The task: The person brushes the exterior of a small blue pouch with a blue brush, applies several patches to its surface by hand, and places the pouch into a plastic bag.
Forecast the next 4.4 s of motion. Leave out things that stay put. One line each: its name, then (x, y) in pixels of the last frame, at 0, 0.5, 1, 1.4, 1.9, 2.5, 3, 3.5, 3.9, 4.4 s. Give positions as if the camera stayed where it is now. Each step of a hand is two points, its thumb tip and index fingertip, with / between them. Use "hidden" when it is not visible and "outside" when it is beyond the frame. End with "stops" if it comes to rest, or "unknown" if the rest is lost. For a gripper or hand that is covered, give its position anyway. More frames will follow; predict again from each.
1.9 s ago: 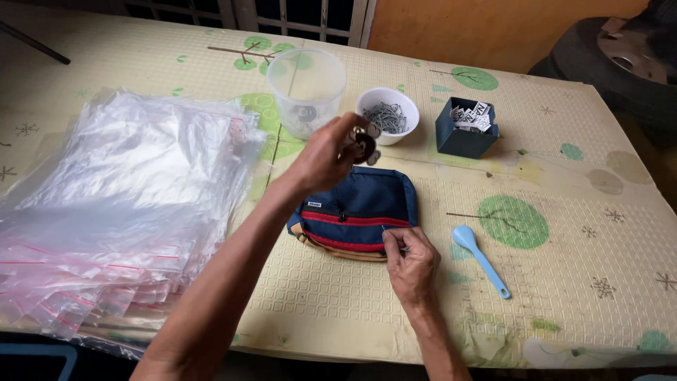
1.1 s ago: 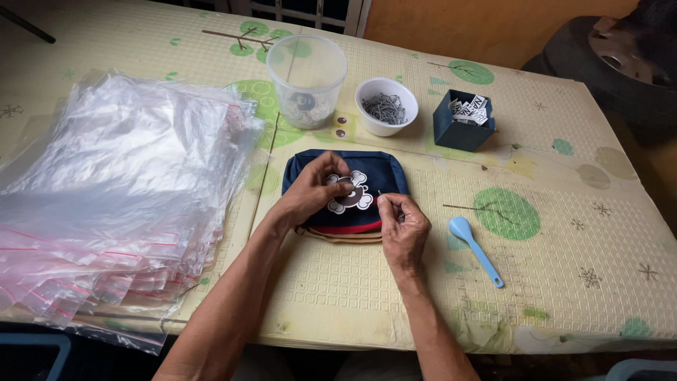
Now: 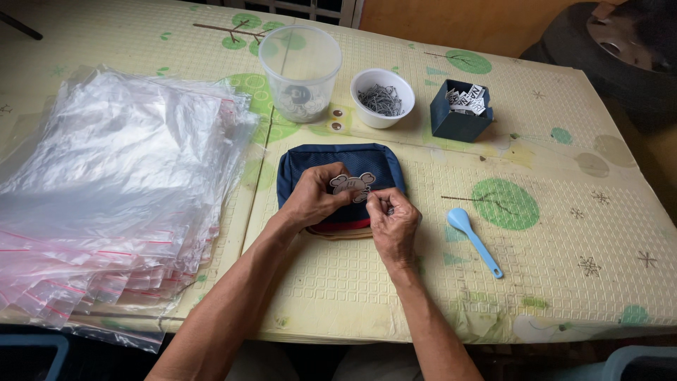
skull and crossbones tag: (352, 185) (352, 187) (353, 192) (353, 191) (353, 182) (351, 182) (351, 183) (352, 190) (352, 192) (359, 207)
left hand: (358, 194)/(352, 192) (357, 195)/(354, 193) (355, 200)/(357, 195) (353, 198)/(357, 192) (356, 191)/(358, 187) (353, 190)/(351, 188) (356, 191)/(354, 189) (358, 198)/(358, 194) (364, 203)/(366, 190) (364, 196)/(366, 187)

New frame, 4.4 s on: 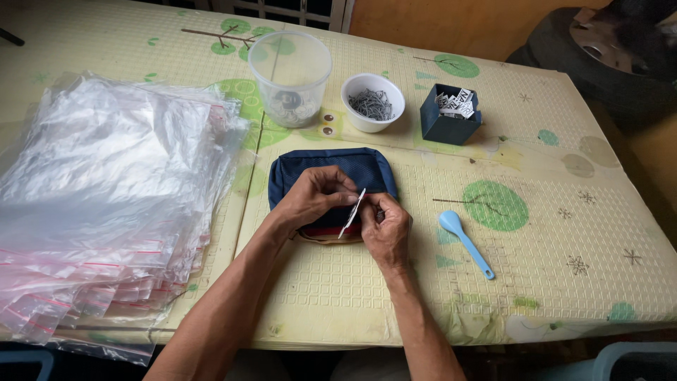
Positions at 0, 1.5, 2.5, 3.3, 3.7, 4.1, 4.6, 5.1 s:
small metal ball chain: (360, 197) (366, 200) (367, 208) (363, 212) (362, 212) (364, 204) stops
left hand: (357, 201)/(359, 192) (360, 233)/(356, 209) (358, 203)/(360, 206) (357, 209)/(356, 209) (360, 209)/(359, 209) (361, 208)/(360, 209) (360, 210)/(359, 208) (355, 204)/(365, 203)
right hand: (360, 200)/(358, 204) (374, 194)/(375, 199) (369, 217)/(371, 217) (367, 226)/(362, 212) (360, 224)/(358, 221) (367, 205)/(368, 208) (362, 205)/(364, 202) (362, 207)/(376, 198)

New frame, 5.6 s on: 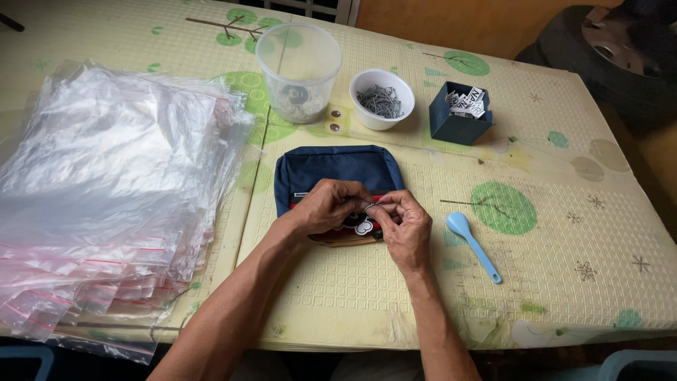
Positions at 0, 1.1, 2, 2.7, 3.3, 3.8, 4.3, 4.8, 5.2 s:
left hand: (366, 206)/(373, 205) (374, 230)/(369, 213) (371, 217)/(373, 217) (367, 219)/(365, 216) (367, 215)/(369, 213) (366, 213)/(368, 211) (369, 220)/(368, 213) (371, 215)/(366, 210) (365, 204)/(368, 194)
right hand: (368, 208)/(379, 204) (383, 199)/(387, 203) (389, 207)/(393, 205) (372, 211)/(371, 215) (374, 207)/(377, 208) (374, 216)/(372, 217) (381, 212)/(375, 217) stops

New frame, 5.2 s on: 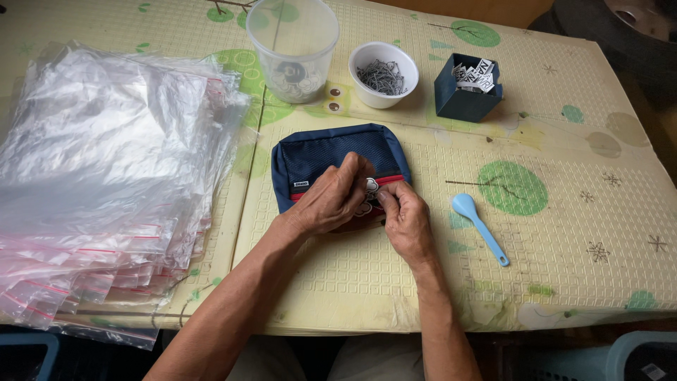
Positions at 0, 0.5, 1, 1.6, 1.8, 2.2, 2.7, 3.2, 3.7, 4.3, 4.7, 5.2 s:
small metal ball chain: (374, 195) (374, 195) (372, 203) (369, 213) stops
white NAWRI label: hidden hidden hidden hidden hidden hidden hidden hidden (479, 67) (473, 59) (416, 107) (360, 159)
left hand: (365, 186)/(369, 175) (362, 192)/(360, 185) (349, 189)/(347, 189) (302, 162)/(284, 142) (298, 156)/(295, 135) (302, 161)/(298, 151) (304, 161)/(297, 153) (304, 161)/(297, 153) (304, 160)/(300, 152) (304, 160)/(303, 150) (337, 141)/(331, 131) (350, 159)/(352, 147)
right hand: (383, 193)/(378, 198) (383, 194)/(379, 198) (389, 212)/(386, 215) (391, 193)/(405, 183) (390, 196)/(405, 189) (390, 198)/(404, 191) (390, 196)/(404, 192) (391, 197)/(403, 193) (474, 82)/(471, 79) (479, 52)/(481, 51) (424, 101)/(428, 103) (373, 157)/(376, 150)

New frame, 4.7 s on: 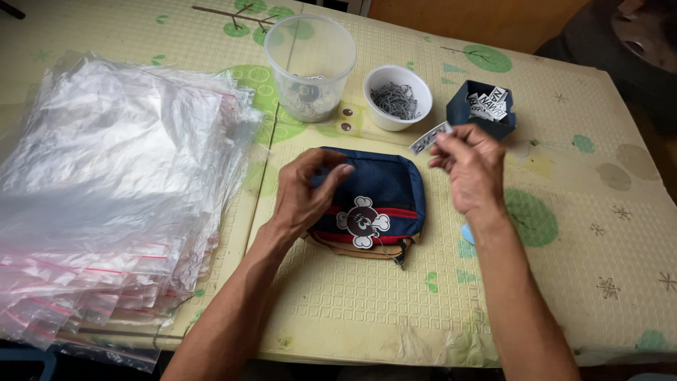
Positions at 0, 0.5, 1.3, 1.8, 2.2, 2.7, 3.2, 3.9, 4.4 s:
white NAWRI label: (431, 138) (372, 186) (364, 176) (352, 181) (352, 185) (357, 192) stops
clear plastic zip bag: (125, 175) (125, 175) (125, 175) (125, 175) (125, 175) (125, 175) (95, 182) (107, 171) (156, 134)
left hand: (350, 169)/(345, 158) (363, 188)/(365, 175) (324, 169)/(329, 158) (335, 179)/(343, 173) (331, 183)/(330, 167) (326, 186)/(323, 170) (257, 144)/(240, 130) (108, 65)/(113, 87) outside
right hand: (439, 133)/(443, 135) (385, 184)/(388, 178) (380, 178)/(379, 173) (362, 178)/(359, 172) (378, 178)/(376, 168) (396, 207)/(407, 188) (397, 208)/(408, 188) (394, 208)/(409, 190) (325, 260)/(307, 225)

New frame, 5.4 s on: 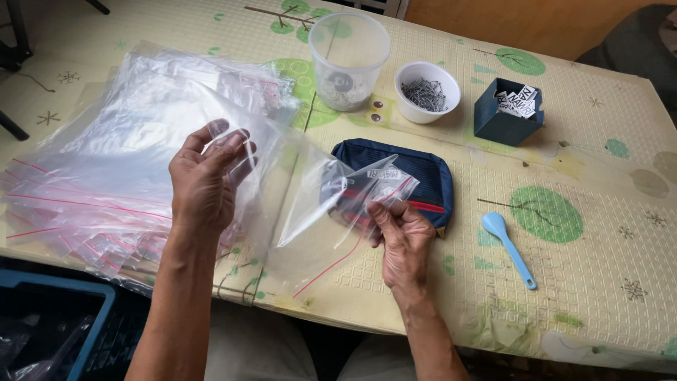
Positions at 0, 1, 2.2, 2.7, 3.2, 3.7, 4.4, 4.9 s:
navy pouch with red zippers: (391, 188) (391, 188) (439, 205) (487, 216) (442, 221) (418, 211) (380, 202) (334, 186)
skull and crossbones tag: (387, 208) (387, 208) (435, 224) (504, 241) (450, 241) (411, 226) (365, 215) (331, 207)
small metal ball chain: hidden hidden (448, 249) (535, 283) (475, 272) (426, 253) hidden hidden
white NAWRI label: (384, 174) (384, 174) (428, 188) (479, 203) (432, 209) (403, 195) (361, 182) (331, 173)
clear plastic zip bag: (301, 201) (338, 207) (344, 188) (344, 197) (332, 196) (334, 196) (346, 196) (336, 192)
left hand: (238, 135)/(224, 126) (360, 216)/(362, 211) (368, 177)/(361, 175) (383, 189)/(380, 185) (357, 178)/(363, 169) (373, 194)/(385, 189) (403, 197)/(410, 188) (397, 199)/(399, 191)
right hand: (371, 204)/(377, 215) (369, 193)/(384, 204) (485, 215)/(496, 204) (543, 242)/(554, 223) (490, 231)/(503, 214) (456, 216)/(474, 202) (439, 220)/(454, 201) (395, 208)/(405, 196)

